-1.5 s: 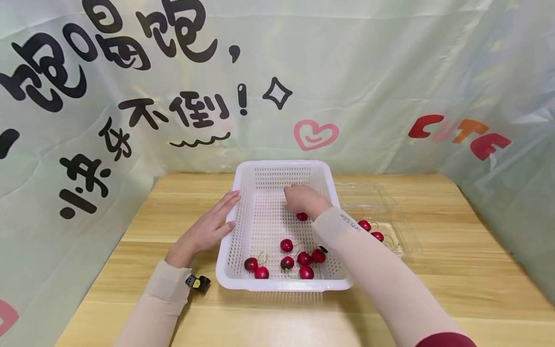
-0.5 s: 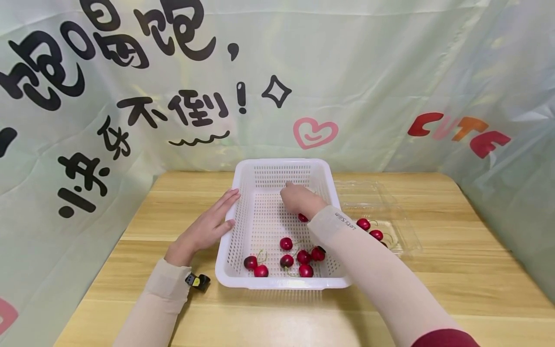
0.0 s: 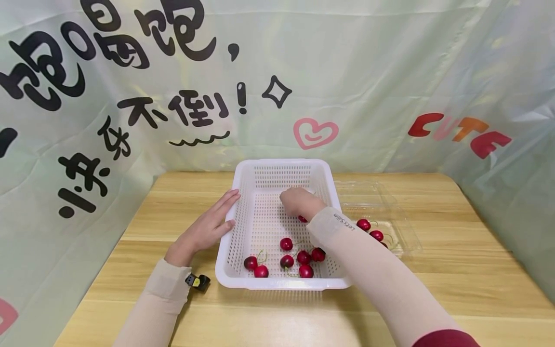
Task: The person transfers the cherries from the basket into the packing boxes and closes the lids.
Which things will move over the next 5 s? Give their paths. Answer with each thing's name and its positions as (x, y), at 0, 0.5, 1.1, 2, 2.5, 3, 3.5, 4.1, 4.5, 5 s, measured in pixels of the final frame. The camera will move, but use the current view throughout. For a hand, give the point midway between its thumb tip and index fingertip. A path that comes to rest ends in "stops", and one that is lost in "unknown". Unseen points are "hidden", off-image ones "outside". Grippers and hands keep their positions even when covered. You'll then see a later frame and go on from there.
red cherry: hidden hidden (277, 194) (276, 188) (278, 184) (318, 180) (354, 188) (378, 212) (375, 229) (373, 236)
right hand: (292, 207) (283, 197) (280, 192) (282, 189) (286, 185) (324, 183) (359, 193) (380, 216) (377, 231) (374, 239)

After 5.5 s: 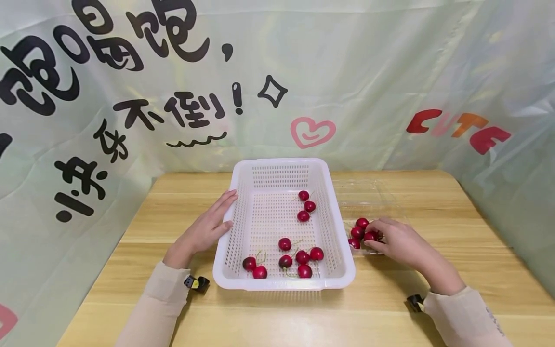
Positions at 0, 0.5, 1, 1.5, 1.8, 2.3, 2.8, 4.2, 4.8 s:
right hand: (373, 240) (372, 235) (359, 216) (331, 191) (314, 179) (289, 171) (287, 178) (300, 197) (300, 203)

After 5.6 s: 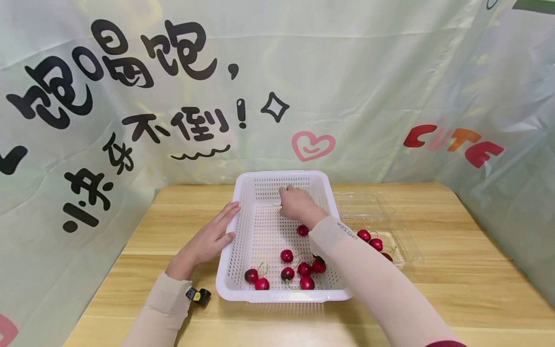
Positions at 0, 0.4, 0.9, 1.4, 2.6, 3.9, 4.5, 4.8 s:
red cherry: hidden (279, 199) (279, 194) (278, 190) (322, 191) (378, 233) (388, 240) (387, 242)
right hand: (286, 201) (283, 198) (285, 195) (286, 190) (330, 194) (380, 236) (391, 243) (393, 245)

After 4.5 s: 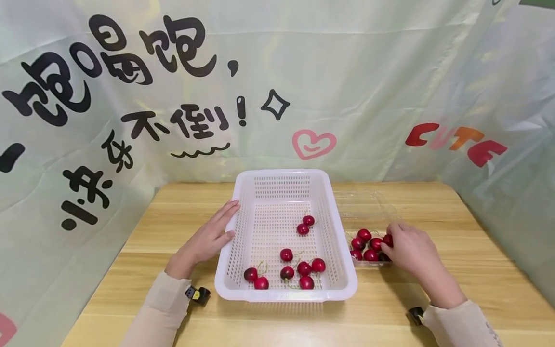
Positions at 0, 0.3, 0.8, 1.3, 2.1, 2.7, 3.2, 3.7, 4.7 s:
right hand: (392, 243) (393, 245) (394, 241) (379, 224) (332, 200) (299, 188) (288, 193) (287, 207) (297, 234)

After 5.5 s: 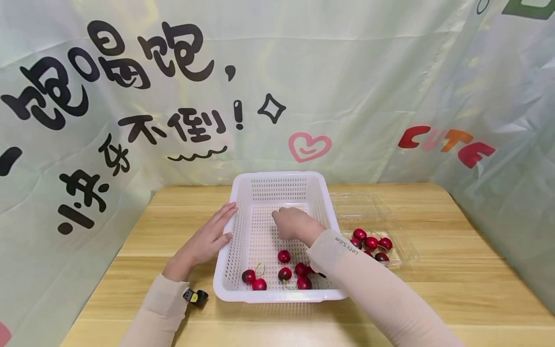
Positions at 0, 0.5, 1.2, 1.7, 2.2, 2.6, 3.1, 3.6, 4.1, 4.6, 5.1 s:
red cherry: hidden (273, 222) (271, 214) (274, 207) (283, 198) (298, 195) (319, 197) (341, 205) (365, 220) (375, 235) (378, 243)
right hand: (283, 226) (278, 221) (274, 214) (278, 210) (289, 201) (306, 197) (326, 199) (347, 207) (370, 222) (379, 237) (380, 245)

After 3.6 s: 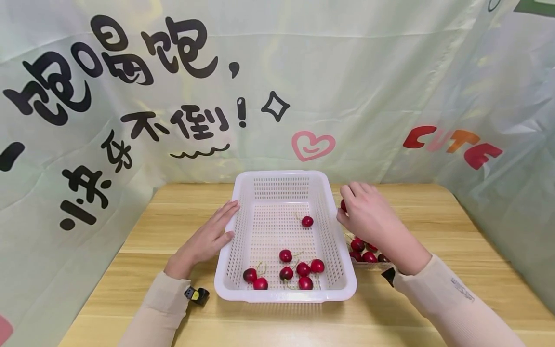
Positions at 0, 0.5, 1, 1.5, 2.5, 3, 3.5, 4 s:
red cherry: (344, 205) (369, 220) (378, 236) (381, 245) hidden hidden hidden hidden
right hand: (351, 208) (373, 222) (382, 238) (383, 246) (381, 239) (362, 221) (340, 209) (312, 195)

